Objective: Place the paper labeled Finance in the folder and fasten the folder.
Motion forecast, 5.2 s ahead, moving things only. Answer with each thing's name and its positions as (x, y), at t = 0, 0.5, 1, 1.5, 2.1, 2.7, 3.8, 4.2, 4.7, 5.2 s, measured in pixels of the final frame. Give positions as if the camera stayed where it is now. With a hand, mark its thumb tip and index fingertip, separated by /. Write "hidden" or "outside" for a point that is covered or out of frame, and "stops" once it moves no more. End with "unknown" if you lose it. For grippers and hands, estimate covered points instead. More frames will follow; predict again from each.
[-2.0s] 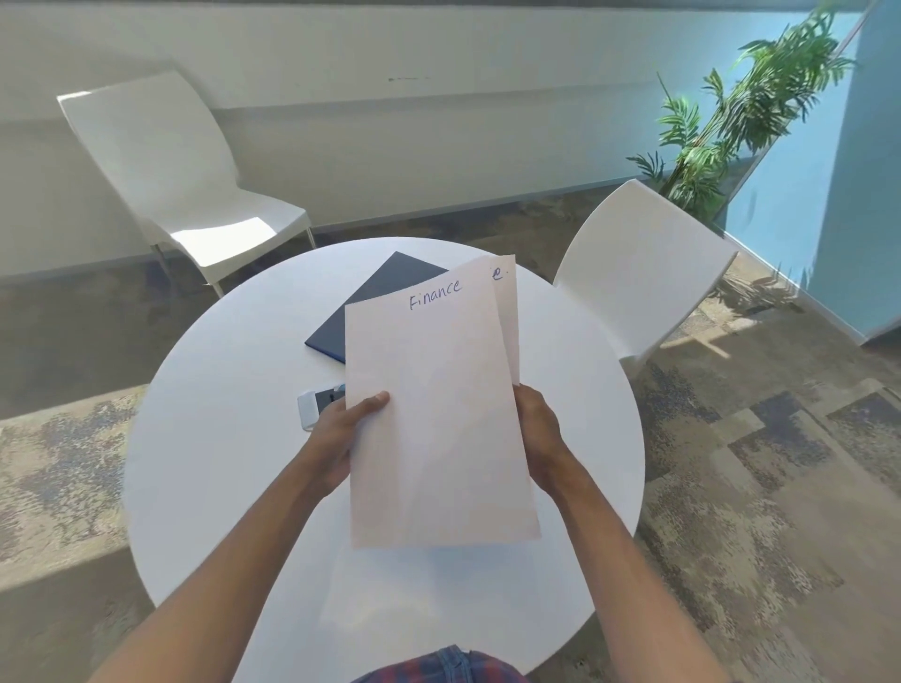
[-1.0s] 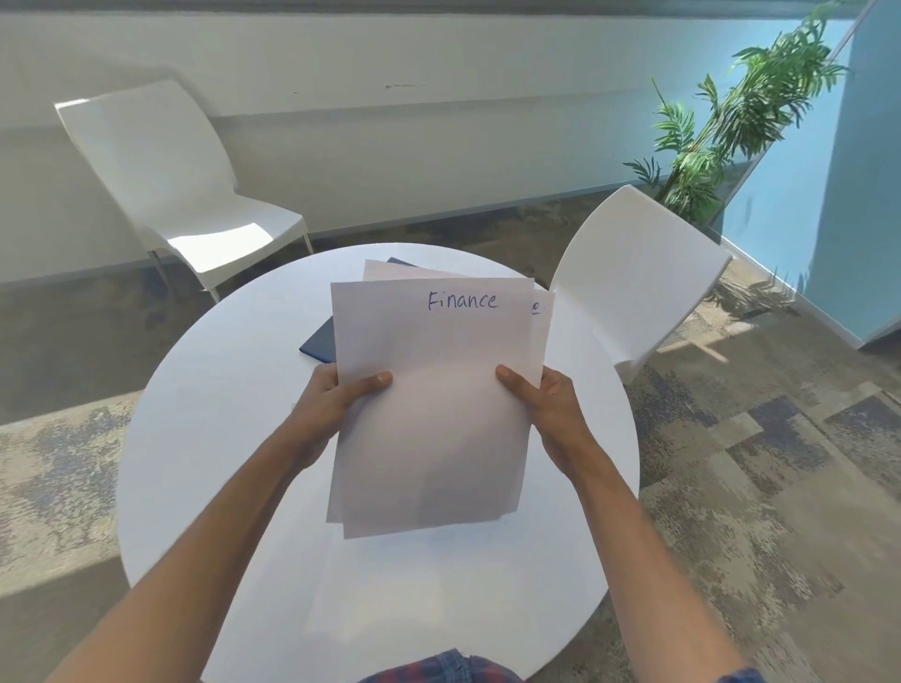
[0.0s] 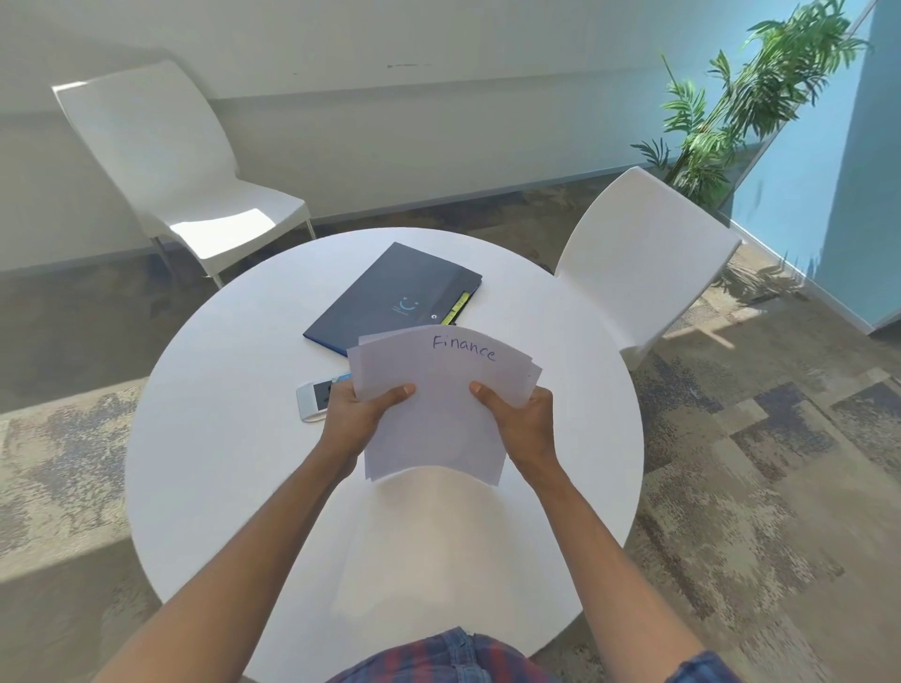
white paper sheets labeled Finance: (439, 403) (441, 397) (442, 407) (441, 410) (446, 410) (445, 410) (540, 358) (537, 355) (527, 355) (515, 358)
left hand: (412, 388)/(405, 375) (412, 358)/(408, 351) (405, 376)/(405, 368) (403, 385)/(402, 375) (410, 392)/(410, 381) (405, 364)/(403, 362) (438, 336)/(421, 317) (441, 334)/(404, 308) (432, 333)/(419, 296) (417, 318)/(412, 317)
right hand: (474, 385)/(480, 386) (481, 366)/(484, 365) (482, 384)/(486, 382) (480, 397)/(481, 393) (485, 405)/(486, 403) (483, 411)/(485, 429) (555, 375)/(557, 373) (552, 372)/(556, 368) (543, 371)/(546, 369) (533, 371)/(535, 371)

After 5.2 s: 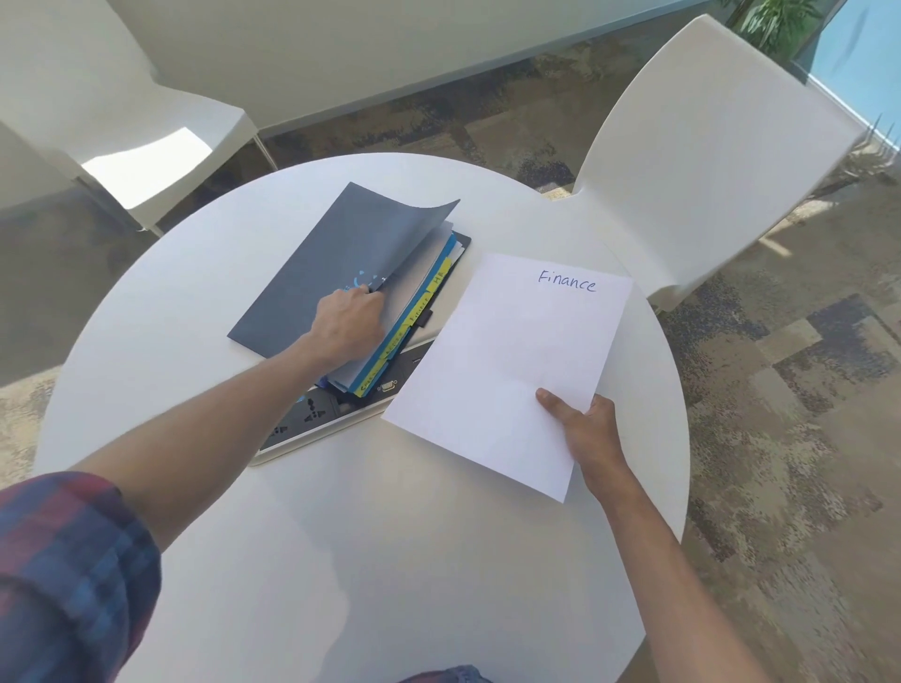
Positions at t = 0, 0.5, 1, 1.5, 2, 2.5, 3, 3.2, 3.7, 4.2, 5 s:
white paper sheets labeled Finance: (515, 370) (514, 369) (510, 365) (512, 365) (514, 366) (513, 365) (485, 351) (493, 344) (520, 355) (511, 353) (503, 358)
left hand: (378, 311)/(373, 306) (400, 326)/(374, 312) (383, 336)/(372, 321) (390, 308)/(377, 296) (388, 327)/(371, 313) (370, 326)/(373, 305) (342, 304)/(336, 315) (366, 322)/(338, 322) (379, 321)/(383, 296) (371, 320)/(365, 323) (381, 341)/(371, 318)
right hand: (541, 391)/(543, 389) (540, 389)/(542, 388) (538, 386)/(538, 383) (538, 385)/(538, 384) (540, 385)/(540, 382) (541, 386)/(541, 383) (514, 370)/(513, 368) (524, 366)/(525, 364) (546, 376)/(548, 372) (538, 375)/(540, 373) (532, 378)/(534, 375)

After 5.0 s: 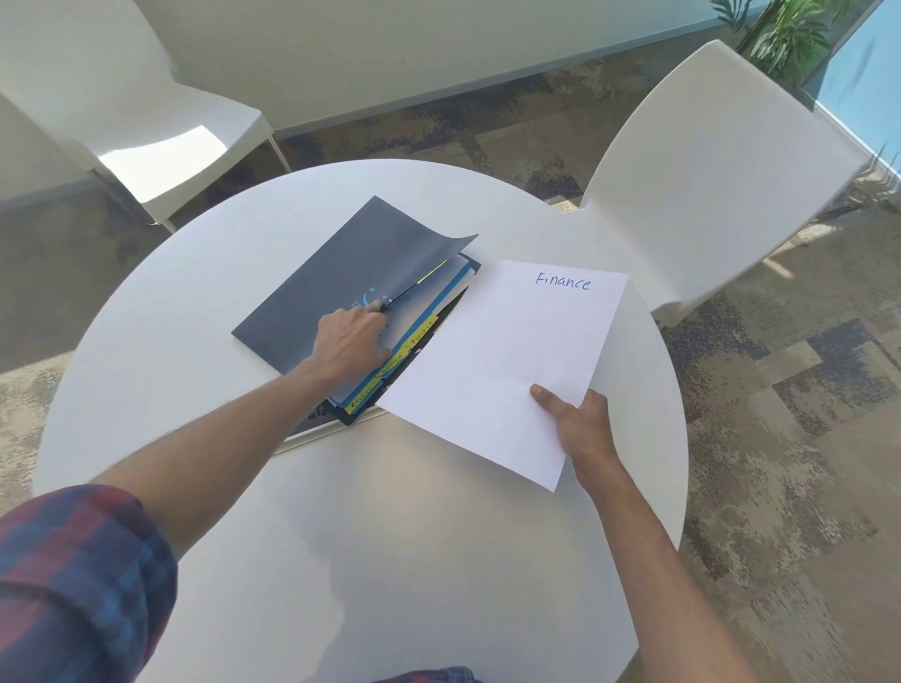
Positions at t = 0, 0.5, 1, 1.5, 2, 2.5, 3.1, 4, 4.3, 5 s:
white paper sheets labeled Finance: (508, 365) (507, 365) (509, 366) (466, 362) (429, 316) (436, 302) hidden hidden hidden hidden
dark gray smiley folder: (356, 303) (355, 299) (356, 298) (354, 299) (363, 301) (393, 314) (403, 324) (385, 359) (384, 376) (380, 401)
left hand: (388, 343)/(378, 320) (383, 346)/(376, 336) (365, 336)/(376, 318) (358, 317)/(354, 322) (355, 319)/(362, 322) (399, 319)/(402, 326) (453, 342)/(471, 286) (409, 406)/(349, 366) (421, 424)/(349, 391) (320, 466)/(300, 443)
right hand: (536, 386)/(538, 383) (535, 386)/(536, 384) (534, 387)/(536, 385) (498, 377)/(500, 371) (470, 332)/(470, 331) (421, 321)/(432, 328) (456, 326)/(449, 334) (482, 373)/(469, 351) (481, 370)/(471, 352) (454, 431)/(464, 406)

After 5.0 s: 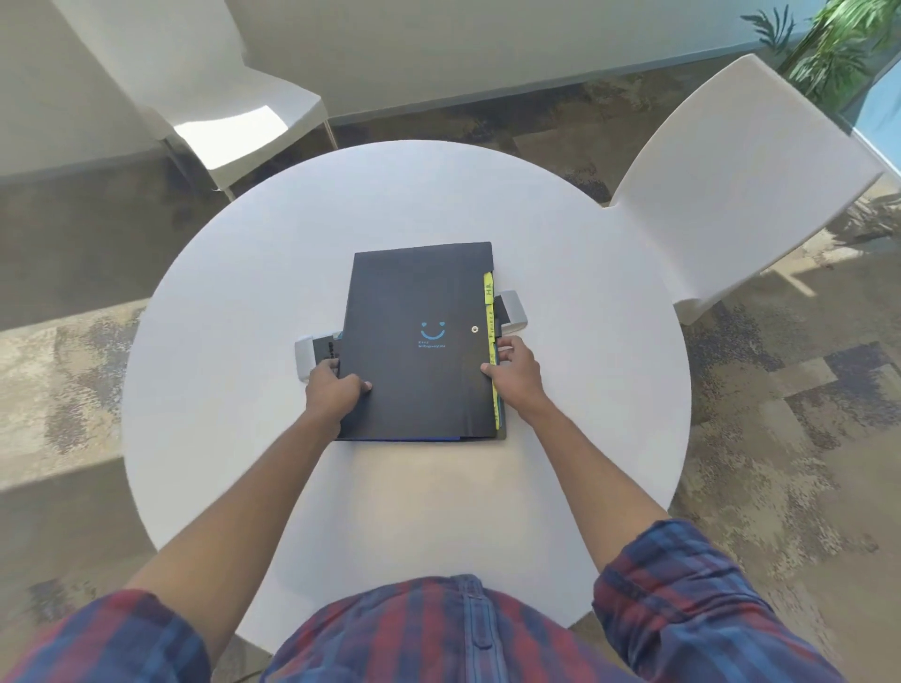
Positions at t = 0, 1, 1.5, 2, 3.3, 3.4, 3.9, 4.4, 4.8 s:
dark gray smiley folder: (421, 341) (420, 438) stops
left hand: (365, 390)/(348, 372) (510, 475)/(433, 427) (499, 462)/(448, 427) (493, 462)/(450, 427) (483, 486)/(452, 433) (484, 486)/(452, 433) (482, 485)/(452, 433) stops
right hand: (483, 372)/(494, 353) (510, 436)/(504, 410) (519, 452)/(522, 444) (508, 432)/(511, 424) (483, 444)/(485, 435) (483, 444)/(485, 436) (480, 449)/(487, 435) (478, 458)/(487, 433) (481, 462)/(486, 434)

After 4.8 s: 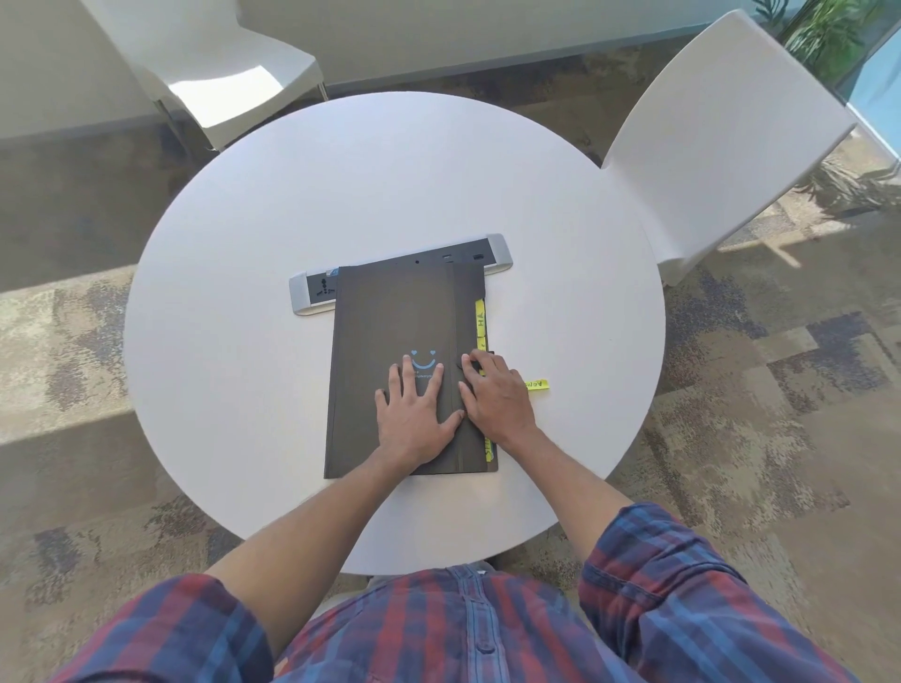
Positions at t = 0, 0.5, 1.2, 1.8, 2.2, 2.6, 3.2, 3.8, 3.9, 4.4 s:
yellow sticky label: (534, 386) (534, 386) (534, 386) (535, 408) (537, 407) (526, 395) (501, 396) (497, 400) stops
left hand: (459, 405)/(436, 360) (451, 407)/(434, 362) (459, 410)/(435, 370) (487, 409)/(442, 365) (501, 405)/(490, 392) (507, 395)/(511, 402) (480, 396)/(487, 405) (479, 395)/(485, 401) (480, 396)/(485, 404) (483, 404)/(469, 403)
right hand: (465, 387)/(471, 363) (467, 388)/(470, 360) (519, 381)/(510, 370) (539, 396)/(530, 391) (549, 392)/(543, 394) (527, 387)/(519, 375) (493, 387)/(496, 376) (490, 387)/(489, 389) stops

